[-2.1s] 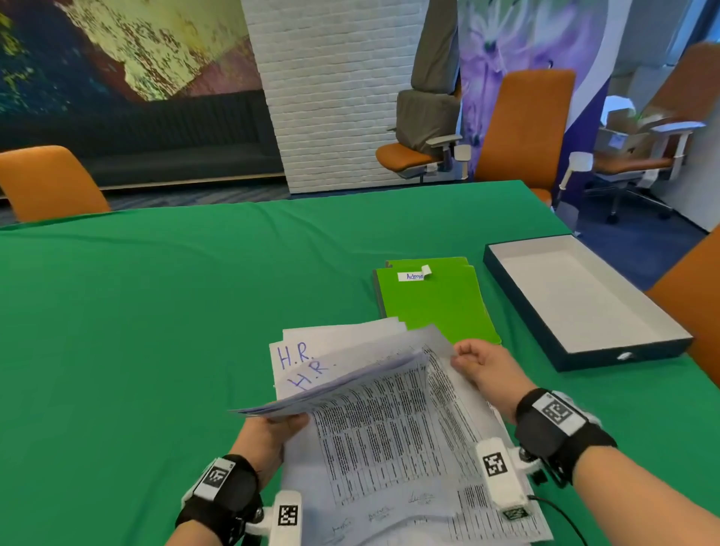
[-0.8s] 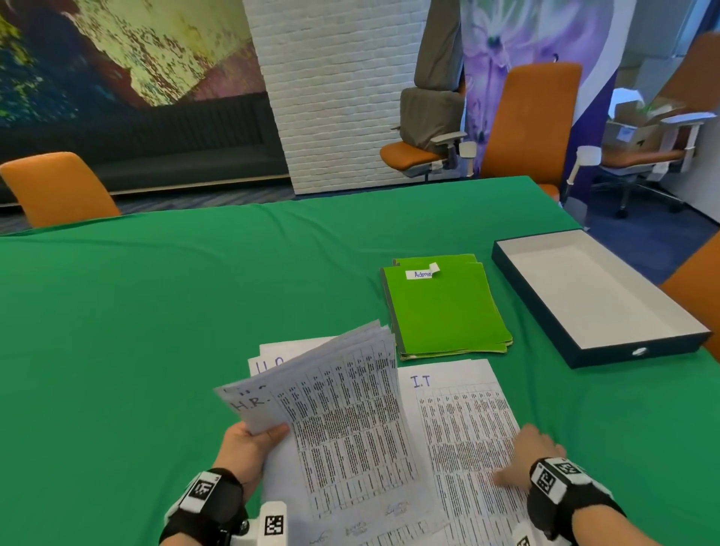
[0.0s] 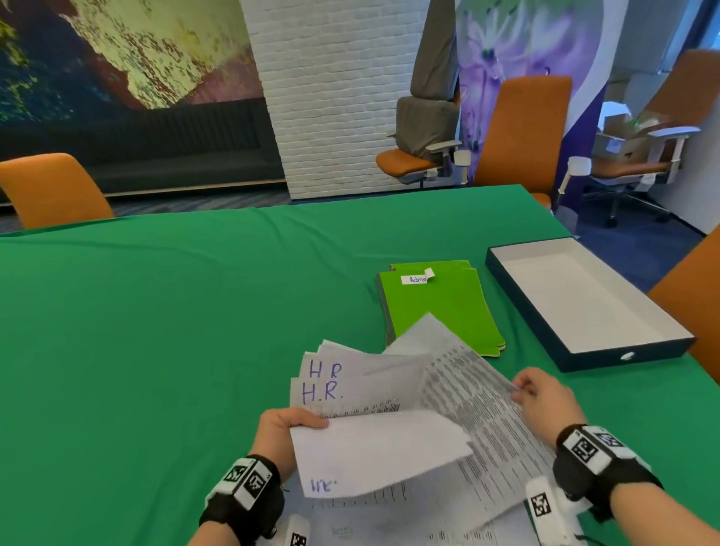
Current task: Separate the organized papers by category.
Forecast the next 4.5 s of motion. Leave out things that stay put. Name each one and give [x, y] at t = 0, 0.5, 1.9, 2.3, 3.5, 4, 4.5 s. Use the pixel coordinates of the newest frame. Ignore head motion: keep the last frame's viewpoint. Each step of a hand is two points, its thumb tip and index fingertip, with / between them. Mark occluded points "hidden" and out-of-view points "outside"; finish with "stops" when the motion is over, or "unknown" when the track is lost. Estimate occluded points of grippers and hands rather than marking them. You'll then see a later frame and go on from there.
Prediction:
stack of printed papers: [377, 450] [374, 437] hidden [366, 422] [327, 436] [345, 422] [384, 432]
printed sheet marked I.T: [467, 417] [479, 345] [431, 335] [433, 341] hidden hidden hidden
printed sheet marked Admin: [495, 534] [495, 534] [495, 534] [495, 534] [495, 534] [459, 431] [460, 338]
right hand: [515, 393]/[512, 394] [546, 329]/[529, 326] [488, 332]/[475, 334] [463, 376]/[459, 373] [475, 476]/[501, 430] [508, 425]/[500, 431] [493, 380]/[485, 374]

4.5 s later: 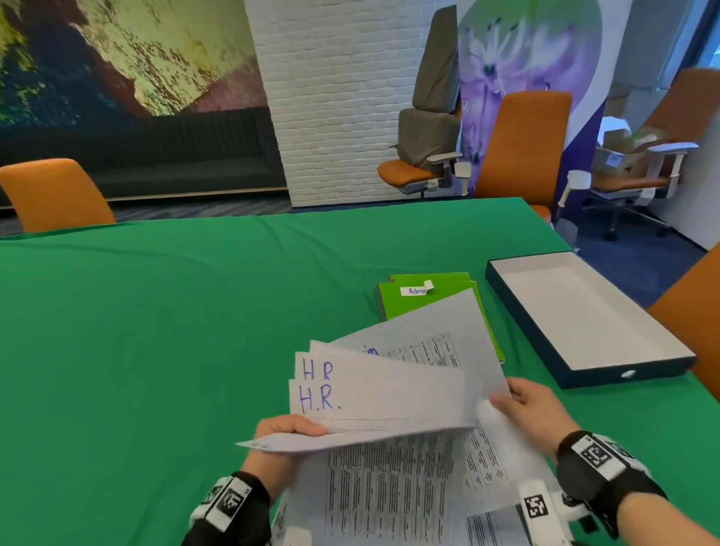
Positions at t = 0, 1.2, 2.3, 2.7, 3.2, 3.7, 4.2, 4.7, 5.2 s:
stack of printed papers: [380, 450] [320, 444] [378, 428] [395, 433] [350, 436] [343, 436] [339, 434] stops
printed sheet marked Admin: [489, 529] [489, 529] [481, 391] [492, 429] hidden hidden hidden hidden hidden
printed sheet marked Admin: hidden hidden [507, 523] [507, 523] [507, 523] [469, 451] [475, 454] [477, 460] [475, 469]
left hand: [329, 435]/[321, 436] [253, 448]/[254, 426] [314, 416]/[308, 421] [328, 417]/[329, 416] [288, 432]/[291, 427] [279, 429]/[283, 425] [277, 432]/[278, 426] stops
right hand: [492, 398]/[484, 391] [480, 495]/[503, 448] [500, 392]/[490, 385] [470, 402]/[459, 399] [460, 477]/[498, 436] [524, 439]/[517, 445] [538, 450]/[528, 449] [553, 472]/[546, 464] [541, 470]/[533, 453]

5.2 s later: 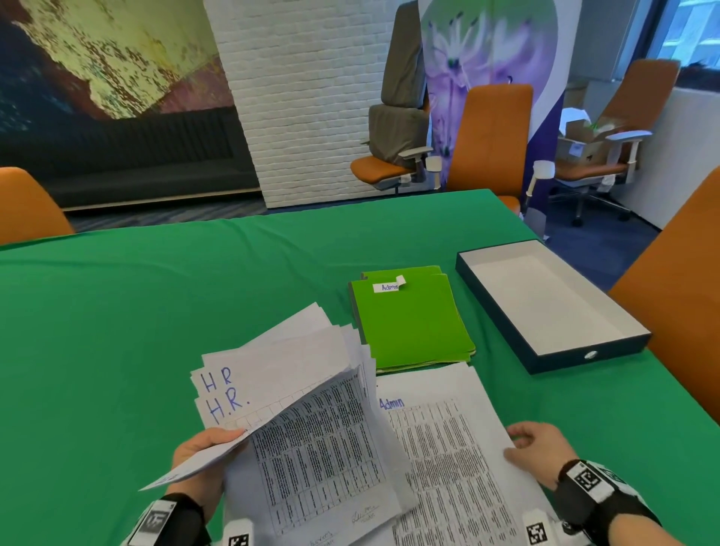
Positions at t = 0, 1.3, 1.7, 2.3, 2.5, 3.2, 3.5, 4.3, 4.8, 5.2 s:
stack of printed papers: [309, 433] hidden [361, 435] [339, 438] [338, 437] [347, 439] [349, 440] [325, 429] [297, 435] [305, 439]
printed sheet marked Admin: [444, 462] [464, 368] [385, 310] [348, 319] [344, 313] [378, 325] [379, 329] hidden hidden hidden
printed sheet marked Admin: hidden [437, 483] [437, 483] [437, 483] [437, 483] [437, 483] [437, 483] [437, 483] [425, 448] [435, 457]
right hand: [510, 456]/[503, 439] [479, 360]/[470, 353] [433, 391]/[419, 386] [408, 410]/[397, 406] [414, 392]/[404, 382] [430, 415]/[415, 409] [438, 408]/[419, 409] [449, 439]/[465, 406] [460, 486]/[504, 433] [502, 425]/[493, 426]

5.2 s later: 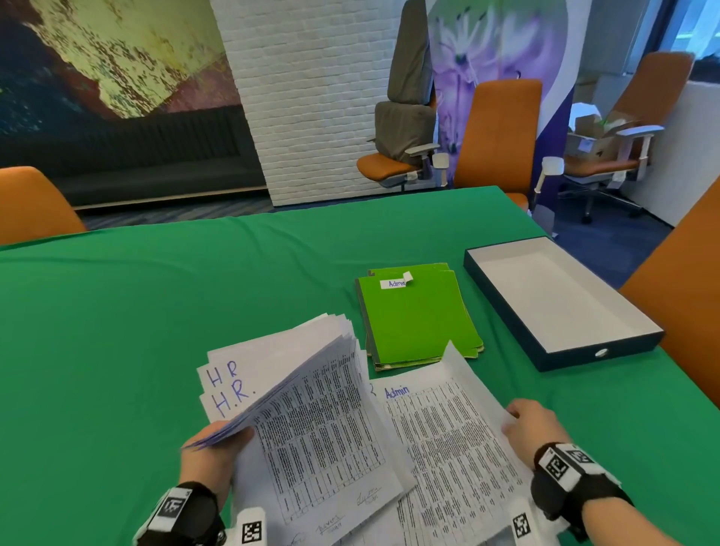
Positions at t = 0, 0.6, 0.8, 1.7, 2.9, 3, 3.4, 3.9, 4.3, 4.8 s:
stack of printed papers: [315, 433] [331, 430] [337, 428] [338, 432] [348, 428] [332, 430] [304, 433] [301, 439] [303, 441] [310, 439]
printed sheet marked Admin: [452, 448] [443, 362] [416, 384] [354, 391] hidden hidden hidden hidden hidden hidden
printed sheet marked H.R.: [385, 524] [385, 524] [385, 524] [385, 524] [385, 524] [385, 524] [385, 524] [430, 415] [398, 380] [430, 355]
left hand: [252, 426]/[246, 428] [267, 424]/[264, 421] [269, 419]/[268, 416] [275, 434]/[276, 428] [296, 422]/[300, 414] [268, 417]/[272, 407] [250, 435]/[247, 429] [257, 438]/[246, 427] [258, 435]/[248, 423] [258, 441]/[257, 434]
right hand: [512, 422]/[503, 423] [512, 341]/[509, 340] [487, 352]/[486, 355] [418, 422]/[408, 421] [428, 444]/[410, 427] [433, 446]/[436, 410] [456, 468]/[471, 430] [485, 395]/[472, 392] [457, 356]/[448, 353] [479, 343]/[471, 341]

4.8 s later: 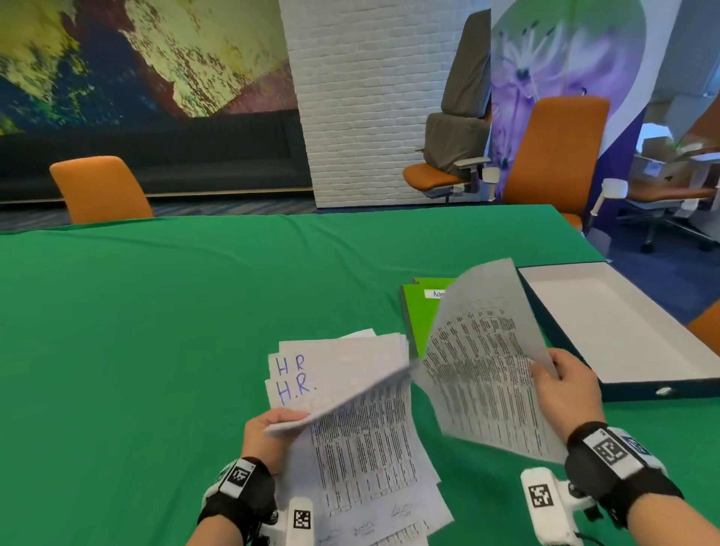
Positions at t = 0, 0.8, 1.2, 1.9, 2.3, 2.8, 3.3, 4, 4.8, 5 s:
stack of printed papers: [354, 433] [358, 435] [363, 439] [400, 433] [402, 431] [428, 399] [435, 372] [435, 379] [436, 391] [438, 392]
printed sheet marked H.R.: [489, 366] [508, 346] [483, 355] [485, 412] hidden hidden hidden hidden hidden hidden
left hand: [306, 427]/[307, 420] [310, 429]/[311, 419] [316, 425]/[316, 417] [347, 413]/[350, 392] [351, 412]/[354, 396] [369, 380]/[381, 375] [388, 366]/[330, 318] [394, 359]/[344, 317] [390, 349]/[376, 323] [389, 352]/[385, 328]
right hand: [534, 362]/[525, 359] [568, 319]/[562, 328] [541, 328]/[531, 336] [480, 395]/[474, 409] [462, 457]/[443, 433] [481, 395]/[486, 384] [493, 378]/[498, 346] [478, 378]/[508, 330] [476, 351]/[479, 320] [481, 353]/[477, 318]

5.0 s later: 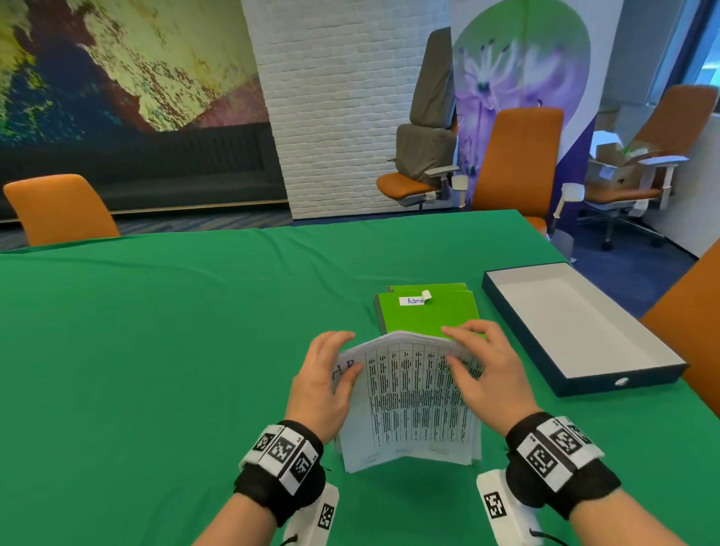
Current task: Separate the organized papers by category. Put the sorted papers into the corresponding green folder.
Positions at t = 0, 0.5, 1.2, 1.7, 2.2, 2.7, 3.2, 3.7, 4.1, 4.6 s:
stack of printed papers: [408, 400] [405, 398] [409, 408] [410, 389] [407, 396] [455, 421] [459, 433] [459, 431] [468, 434] [470, 426]
left hand: [360, 363]/[355, 340] [345, 352]/[329, 340] [359, 376]/[328, 350] [363, 368]/[357, 358] [357, 422]/[354, 407] [406, 425]/[402, 415] [405, 443]/[400, 421] [408, 426]/[392, 403] [421, 428]/[404, 405] [410, 380]/[397, 379]
right hand: [448, 358]/[442, 324] [446, 372]/[450, 350] [460, 398]/[467, 347] [452, 384]/[452, 353] [460, 432]/[458, 410] [512, 433]/[502, 425] [509, 442]/[498, 426] [507, 446]/[501, 430] [508, 442]/[509, 430] [498, 404]/[507, 374]

